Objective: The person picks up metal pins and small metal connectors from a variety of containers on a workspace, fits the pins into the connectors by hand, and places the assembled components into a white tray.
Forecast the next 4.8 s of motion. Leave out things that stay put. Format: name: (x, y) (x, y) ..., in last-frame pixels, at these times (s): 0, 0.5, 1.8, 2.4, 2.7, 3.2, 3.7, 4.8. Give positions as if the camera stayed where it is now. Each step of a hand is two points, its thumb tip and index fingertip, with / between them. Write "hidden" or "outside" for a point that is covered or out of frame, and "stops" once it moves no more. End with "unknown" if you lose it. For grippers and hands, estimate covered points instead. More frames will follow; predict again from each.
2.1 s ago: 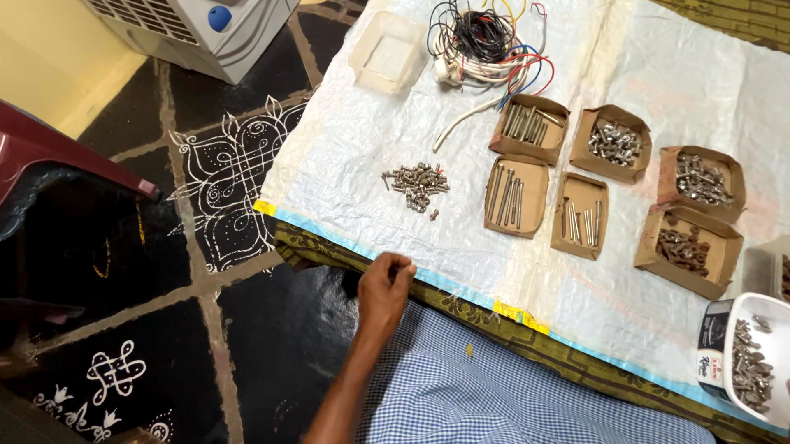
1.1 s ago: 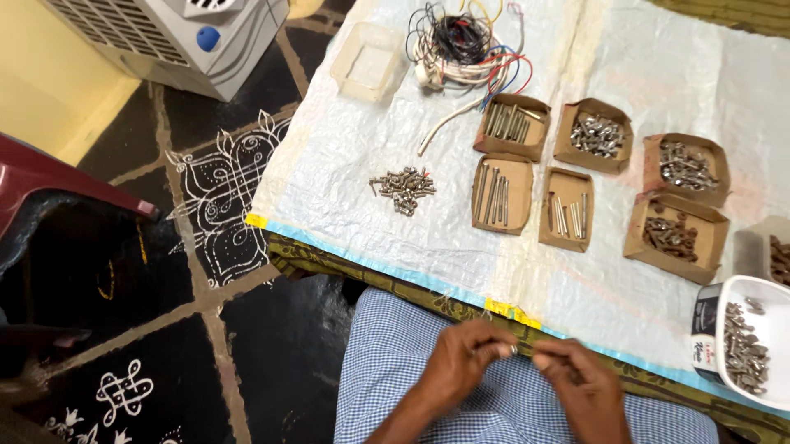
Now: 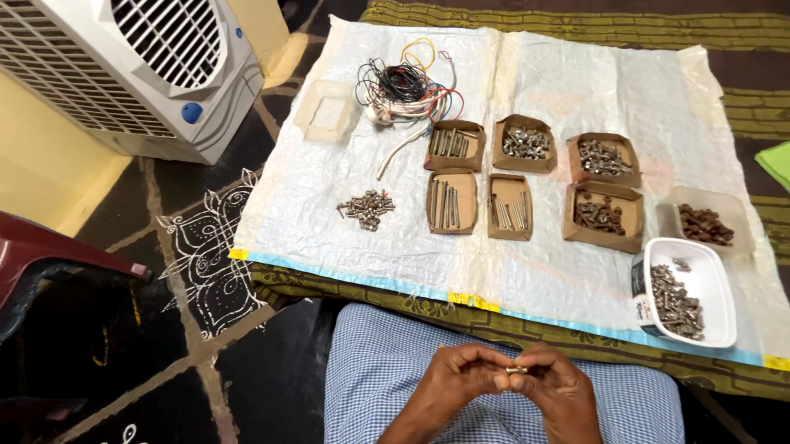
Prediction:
left hand: (504, 376)/(509, 369) (498, 367)/(503, 362) (501, 366)/(505, 361) (497, 363)/(501, 361) stops
right hand: (513, 379)/(517, 366) (513, 375)/(511, 359) (511, 370)/(509, 356) (510, 375)/(512, 350) (509, 374)/(513, 349) (506, 375)/(510, 350) (508, 372)/(509, 355) (504, 375)/(511, 357)

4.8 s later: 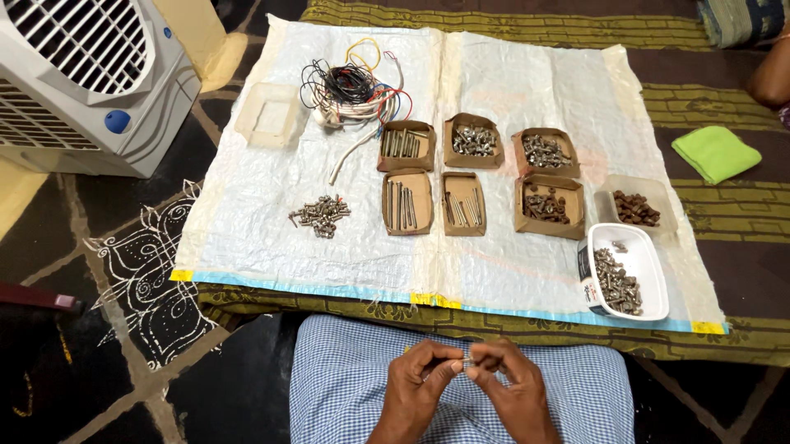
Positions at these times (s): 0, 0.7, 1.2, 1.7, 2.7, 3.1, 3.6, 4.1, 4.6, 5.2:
small metal pin with connector: (467, 361) (469, 361) (471, 361) (470, 361) (467, 361) (471, 359) (522, 337) (578, 312) (608, 284) (642, 253)
left hand: (459, 362)/(460, 359) (459, 363)/(461, 360) (461, 365)/(463, 361) (460, 368)/(461, 364) (461, 367)/(459, 361) (465, 363)/(464, 357) (521, 339)/(519, 330) (567, 313)/(566, 307) (631, 277)/(627, 270) (634, 247)/(633, 244)
right hand: (468, 369)/(473, 351) (470, 365)/(473, 355) (467, 367)/(465, 357) (471, 364)/(467, 363) (469, 368)/(468, 354) (474, 365)/(472, 349) (527, 342)/(523, 328) (574, 321)/(573, 305) (639, 290)/(641, 274) (648, 264)/(653, 252)

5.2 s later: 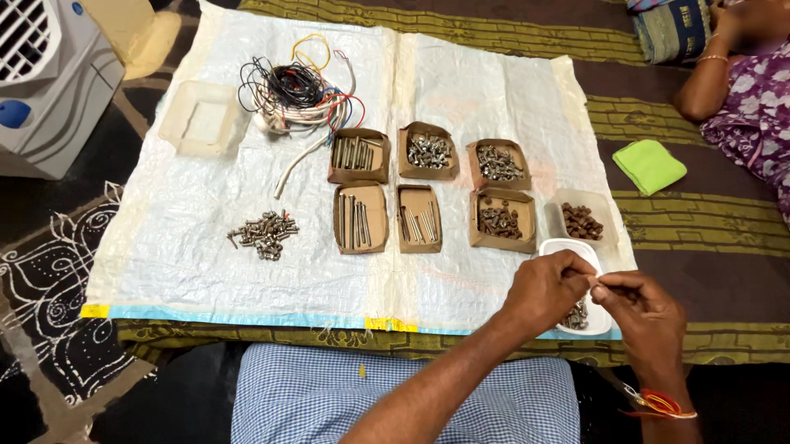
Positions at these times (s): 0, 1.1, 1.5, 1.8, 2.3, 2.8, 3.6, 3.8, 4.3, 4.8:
small metal pin with connector: hidden hidden hidden (273, 249) (409, 353) (425, 379) (426, 382) (428, 382) (418, 379) (415, 382)
left hand: (586, 278)/(585, 274) (263, 265)/(258, 254) (278, 255)/(277, 246) (284, 249)/(280, 241) (398, 360)/(401, 347) (418, 389)/(421, 374) (416, 393)/(418, 381) (415, 391)/(416, 380) (408, 387)/(409, 375) (400, 386)/(403, 375)
right hand: (598, 293)/(602, 280) (549, 296)/(556, 294) (546, 298)/(554, 298) (543, 302)/(550, 303) (426, 355)/(418, 342) (439, 380)/(437, 364) (435, 391)/(436, 373) (437, 393)/(440, 367) (432, 390)/(434, 375) (425, 393)/(424, 376)

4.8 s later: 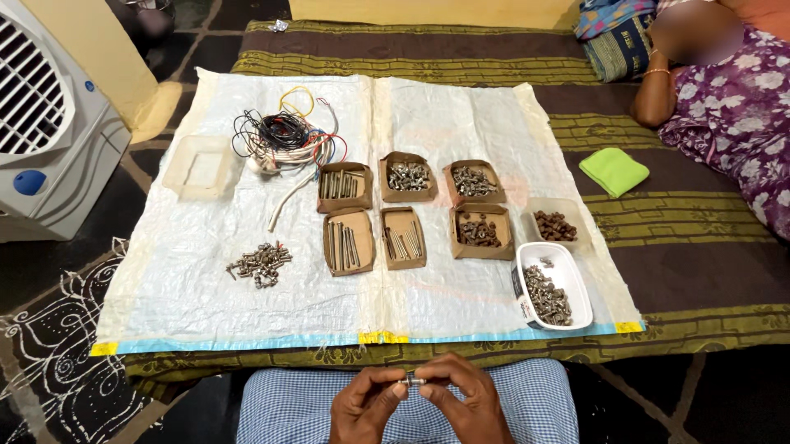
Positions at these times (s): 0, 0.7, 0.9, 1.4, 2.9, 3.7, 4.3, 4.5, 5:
small metal pin with connector: (412, 381) (413, 379) (415, 380) (418, 378) (455, 341) hidden hidden hidden hidden
left hand: (398, 387)/(401, 377) (400, 387)/(402, 377) (402, 388)/(403, 375) (405, 385)/(408, 377) (444, 349)/(445, 341) (348, 328)/(346, 318) (265, 292)/(259, 283) (272, 284)/(272, 278) (315, 306)/(314, 299)
right hand: (421, 388)/(420, 374) (420, 388)/(422, 377) (423, 389)/(424, 371) (427, 390)/(428, 364) (462, 352)/(461, 335) (587, 291)/(592, 282) (546, 299)/(556, 295) (535, 302)/(543, 300) (481, 328)/(480, 320)

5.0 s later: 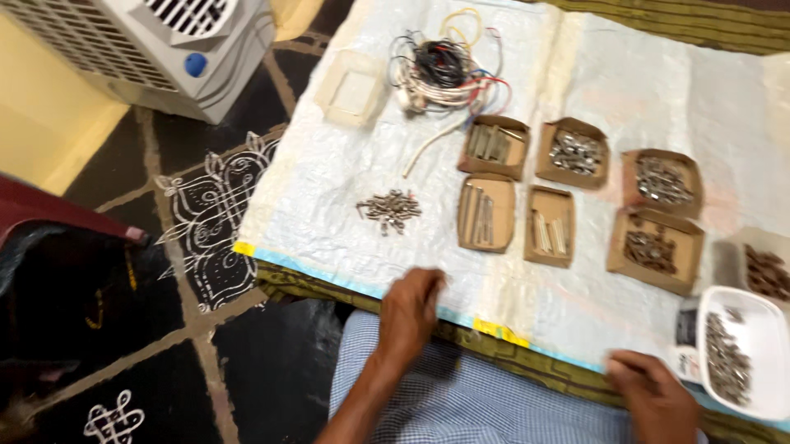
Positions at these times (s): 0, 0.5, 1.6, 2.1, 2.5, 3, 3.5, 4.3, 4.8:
small metal pin with connector: hidden (553, 411) (551, 442) outside (544, 440) (547, 437) (538, 435) (539, 439) (545, 438)
left hand: (437, 286)/(439, 278) (552, 426)/(549, 414) outside outside/(542, 443) outside/(534, 437) (534, 443)/(533, 432) (531, 441)/(529, 431) outside/(531, 435) outside/(536, 439)
right hand: (614, 370)/(614, 359) (558, 412)/(552, 396) (559, 443)/(554, 427) outside/(553, 433) outside/(550, 427) outside/(554, 431) outside/(546, 421) stops

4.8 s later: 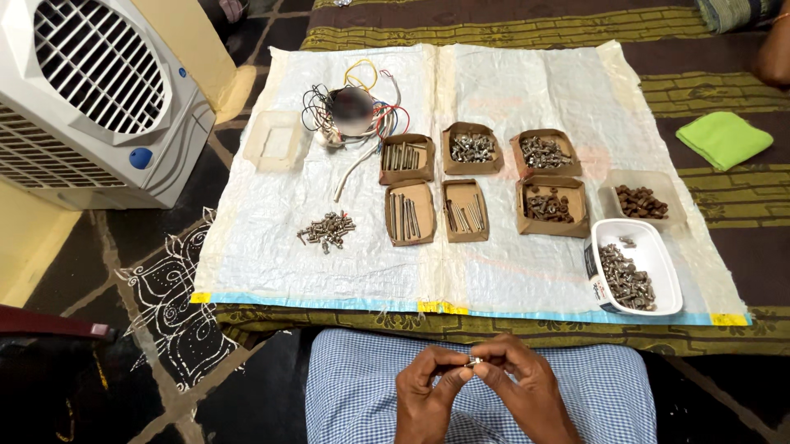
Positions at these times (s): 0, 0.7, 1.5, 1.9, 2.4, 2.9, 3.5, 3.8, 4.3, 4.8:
small metal pin with connector: (474, 361) (473, 366) (473, 365) (471, 363) (477, 359) (529, 337) hidden hidden hidden hidden
left hand: (467, 369)/(465, 363) (469, 370)/(466, 366) (467, 369)/(466, 365) (466, 369)/(464, 365) (473, 363)/(471, 356) (522, 338)/(521, 327) (347, 324)/(345, 319) (319, 307)/(312, 298) (346, 251)/(331, 252) (356, 271)/(355, 273)
right hand: (479, 368)/(476, 354) (483, 364)/(481, 359) (476, 372)/(473, 355) (478, 374)/(473, 355) (487, 360)/(483, 347) (541, 338)/(536, 330) (657, 275)/(663, 269) (673, 285)/(678, 289) (628, 297)/(633, 300) (590, 305)/(592, 303)

